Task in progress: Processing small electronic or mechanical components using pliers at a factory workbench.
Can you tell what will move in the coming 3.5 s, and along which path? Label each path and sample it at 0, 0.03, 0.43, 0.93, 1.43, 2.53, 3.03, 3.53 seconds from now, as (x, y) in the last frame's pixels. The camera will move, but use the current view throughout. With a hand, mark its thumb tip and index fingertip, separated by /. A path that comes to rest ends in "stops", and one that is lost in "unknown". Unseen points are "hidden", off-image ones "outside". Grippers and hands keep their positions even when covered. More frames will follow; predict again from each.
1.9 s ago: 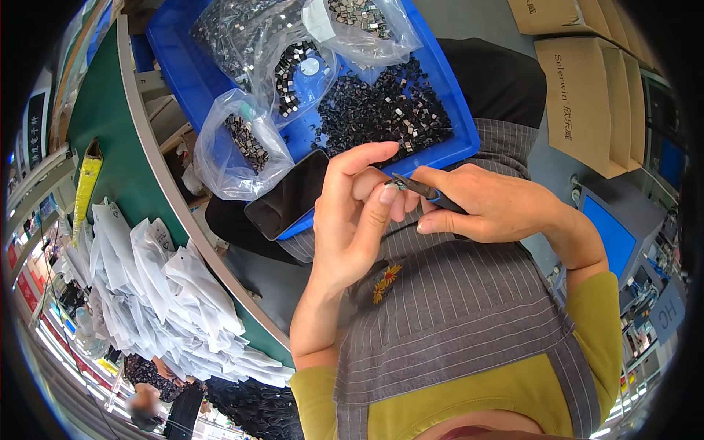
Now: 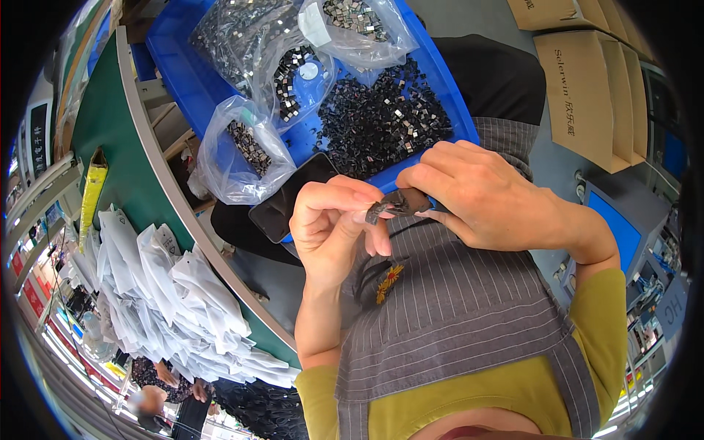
cutting pliers with black and blue handles: (417, 200) (417, 200) (414, 207) (416, 217) (413, 203) (422, 195) (424, 199) (420, 189)
small electronic connector: (374, 212) (374, 212) (371, 223) (377, 231) (379, 216) (389, 203) (394, 203) (395, 193)
left hand: (358, 206)/(355, 196) (359, 206)/(355, 197) (357, 217)/(358, 206) (364, 224)/(360, 213) (369, 207)/(367, 200) (375, 208)/(366, 199) (380, 212)/(375, 196) (384, 201)/(379, 186)
right hand: (428, 207)/(422, 188) (429, 207)/(422, 189) (427, 210)/(427, 197) (423, 232)/(431, 209) (423, 206)/(432, 188) (414, 219)/(409, 197) (417, 219)/(410, 206) (415, 209)/(408, 193)

